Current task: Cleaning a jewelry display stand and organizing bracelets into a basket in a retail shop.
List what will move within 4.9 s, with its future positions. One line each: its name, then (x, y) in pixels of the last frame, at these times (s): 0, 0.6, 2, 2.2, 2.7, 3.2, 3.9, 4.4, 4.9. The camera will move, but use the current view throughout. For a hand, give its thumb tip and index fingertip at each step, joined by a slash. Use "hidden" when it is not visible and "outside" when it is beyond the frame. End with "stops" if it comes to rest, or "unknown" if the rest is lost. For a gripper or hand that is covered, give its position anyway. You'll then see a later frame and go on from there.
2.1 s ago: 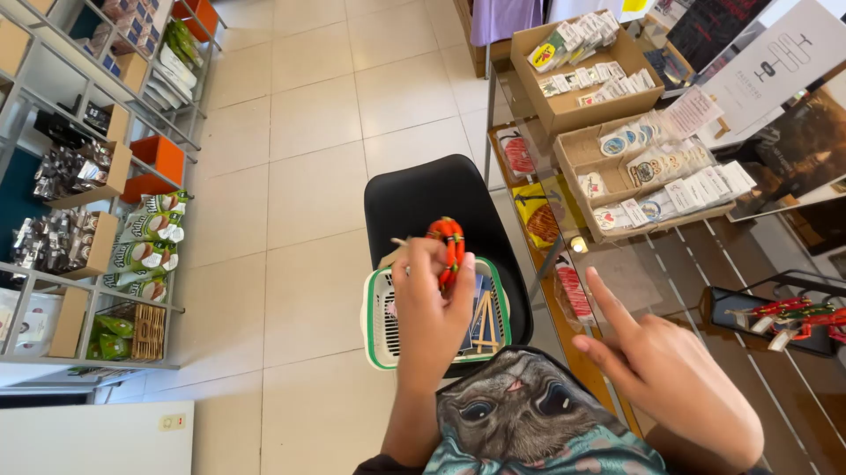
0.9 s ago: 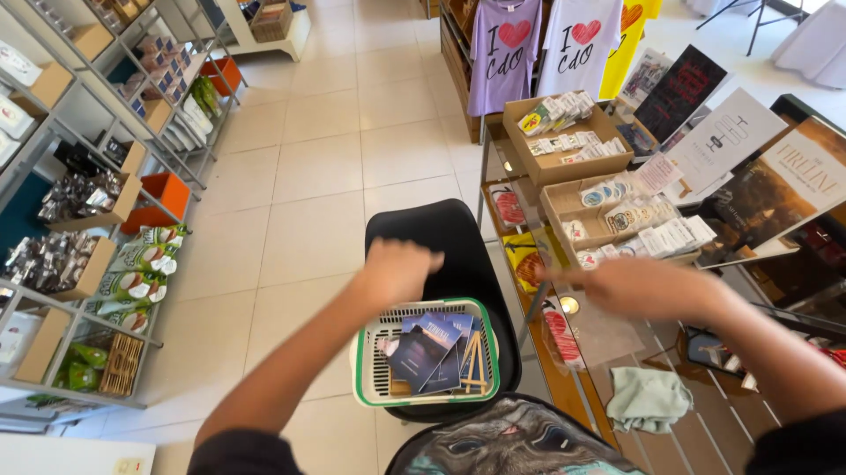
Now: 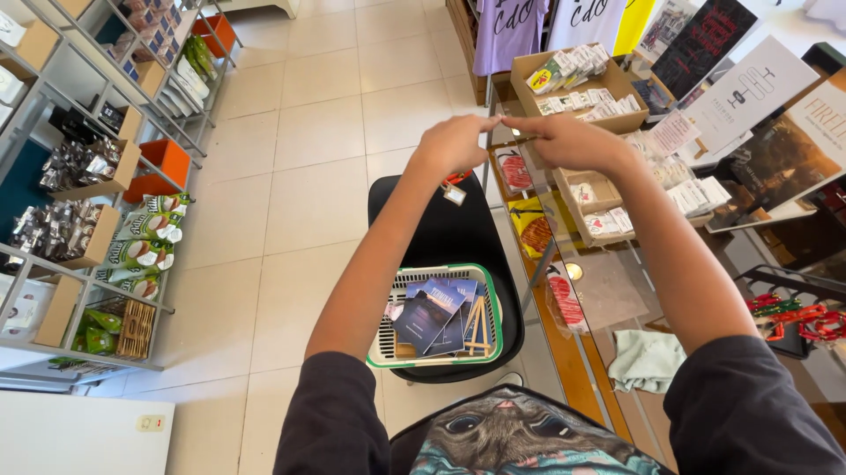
orange beaded bracelet: (456, 178) (458, 158) (460, 141) (449, 144) (447, 182) (457, 207) (458, 234) (478, 244) (477, 258)
left hand: (477, 154)/(502, 116) (487, 164)/(481, 156) (463, 157)/(439, 97) (457, 162)/(423, 104) (455, 192)/(417, 156) (451, 213)/(424, 188) (441, 236)/(400, 212) (480, 266)/(397, 223) (502, 296)/(390, 248)
right hand: (545, 148)/(502, 118) (531, 174)/(523, 166) (485, 144)/(489, 131) (480, 145)/(481, 139) (465, 195)/(467, 189) (468, 206)/(469, 212) (489, 262)/(489, 244) (512, 267)/(510, 257) (516, 274)/(514, 271)

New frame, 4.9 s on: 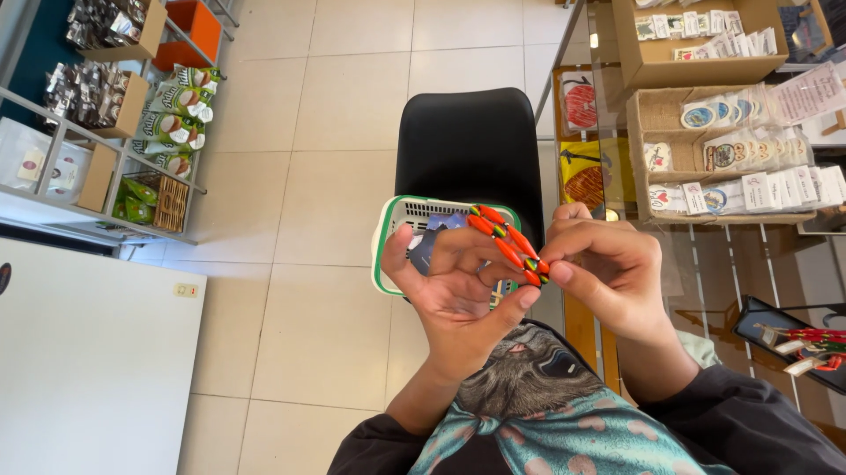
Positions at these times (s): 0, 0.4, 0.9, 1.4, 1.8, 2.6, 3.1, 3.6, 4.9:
orange beaded bracelet: (509, 245) (492, 243) (483, 112) outside (614, 72) (608, 233) (593, 100) (603, 74) (343, 93)
pale green cleaning cloth: (697, 350) (697, 350) (697, 350) (697, 350) (697, 350) (697, 350) (697, 350) (675, 326) (722, 341)
left hand: (529, 295)/(410, 223) (511, 286)/(387, 220) (541, 146)/(534, 79) (575, 13)/(564, 41) (612, 108)/(513, 48) (585, 280)/(523, 155) (572, 128)/(549, 18) (590, 88)/(571, 8) (321, 76)/(305, 74)
right hand: (549, 269)/(548, 264) (545, 271)/(536, 266) (623, 253)/(603, 237) (712, 323)/(689, 307) (762, 436)/(741, 415) (639, 413)/(627, 393) (606, 312)/(594, 297) (641, 348)/(671, 351) (714, 365)/(727, 372)

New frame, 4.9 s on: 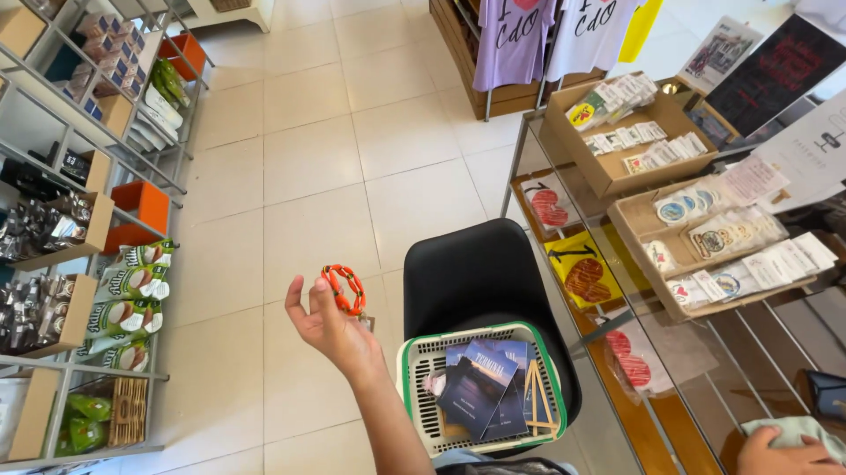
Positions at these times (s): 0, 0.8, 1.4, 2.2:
orange beaded bracelet: (344, 290) (389, 278) (382, 294) (410, 308)
left hand: (320, 283)/(300, 280) (405, 288)/(353, 279) (410, 301)/(355, 303) (438, 320)/(392, 332)
right hand: (781, 449)/(798, 455) (788, 457)/(809, 459) (786, 459)/(810, 462) (796, 455)/(818, 453)

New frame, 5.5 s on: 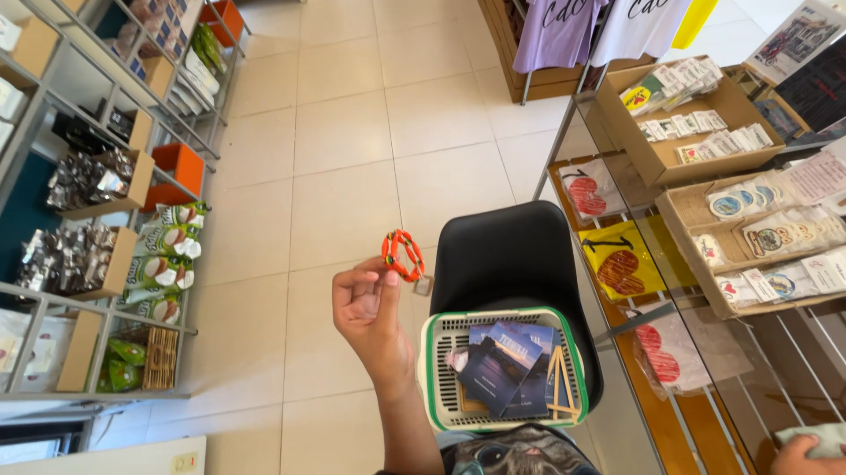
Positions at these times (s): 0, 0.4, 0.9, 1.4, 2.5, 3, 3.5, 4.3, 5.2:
orange beaded bracelet: (403, 256) (414, 254) (520, 219) (552, 280) (674, 335) stops
pale green cleaning cloth: (806, 441) (827, 444) (807, 456) outside outside outside outside outside outside
left hand: (392, 273)/(374, 276) (425, 271)/(396, 265) (495, 249)/(468, 226) (511, 316)/(514, 310) (558, 347)/(561, 343) outside outside outside outside
right hand: (811, 447)/(838, 451) (810, 452)/(843, 459) (786, 458)/(820, 468) outside outside outside outside outside outside

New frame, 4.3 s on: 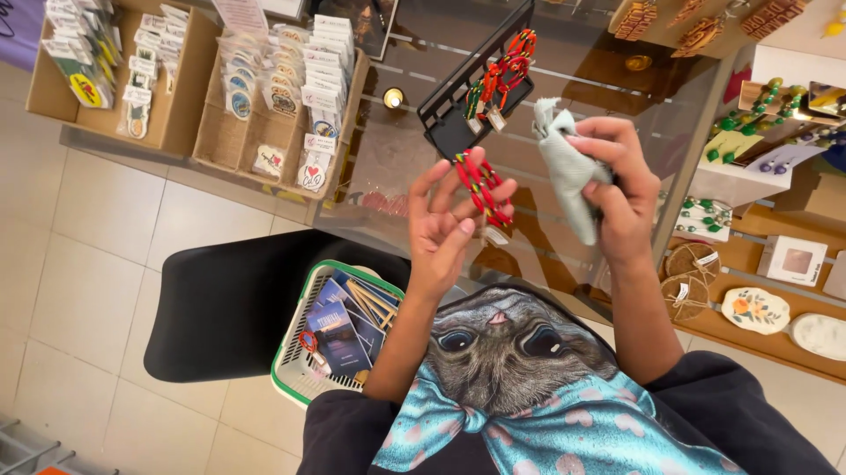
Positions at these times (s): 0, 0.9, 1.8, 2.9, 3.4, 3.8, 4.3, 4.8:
red beaded bracelet: (481, 189) (453, 165) (471, 183) (353, 322) (361, 328) (349, 338) stops
pale green cleaning cloth: (568, 166) (551, 233) (544, 201) (509, 225) (519, 229) (520, 239) (658, 239) (665, 220)
left hand: (473, 219)/(444, 160) (383, 214)/(408, 141) (362, 266)/(389, 163) (352, 309)/(349, 296) (380, 316)/(374, 314) (417, 285)/(410, 279) (506, 192)/(509, 182) (539, 155)/(539, 124)
right hand: (581, 201)/(561, 156) (580, 235)/(544, 206) (545, 239)/(527, 213) (511, 242)/(504, 220) (526, 247)/(518, 222) (523, 258)/(517, 235) (652, 253)/(661, 227) (653, 238)/(662, 213)

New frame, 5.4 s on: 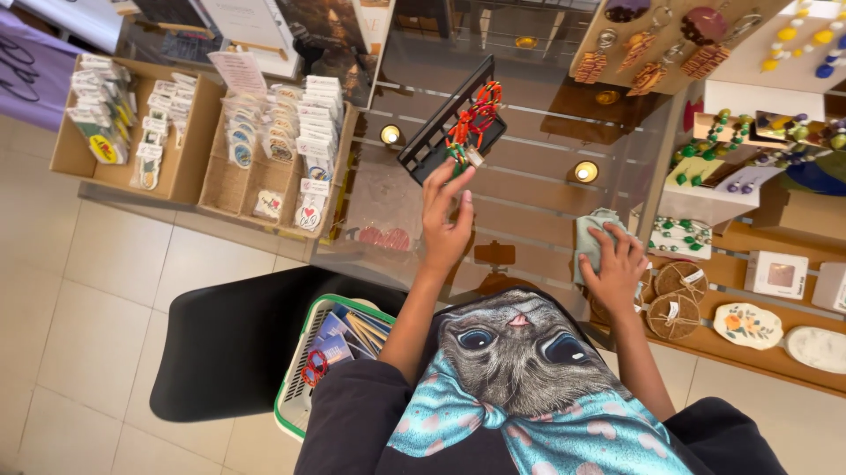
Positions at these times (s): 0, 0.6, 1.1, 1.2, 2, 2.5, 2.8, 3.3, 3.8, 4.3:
green beaded bracelet: (459, 153) (402, 289) (266, 358) (247, 390) outside outside outside outside outside outside
pale green cleaning cloth: (595, 240) (574, 237) (342, 350) (346, 382) (394, 409) (360, 424) (321, 452) outside outside outside
left hand: (466, 194)/(470, 170) (393, 355)/(366, 286) outside/(240, 378) outside/(187, 398) outside outside outside outside/(140, 473) outside/(142, 468) outside/(152, 465)
right hand: (581, 258)/(592, 231) (567, 248)/(575, 219) (369, 394)/(321, 383) (380, 423)/(330, 414) (427, 455)/(387, 430) outside/(350, 439) outside/(312, 456) outside outside outside

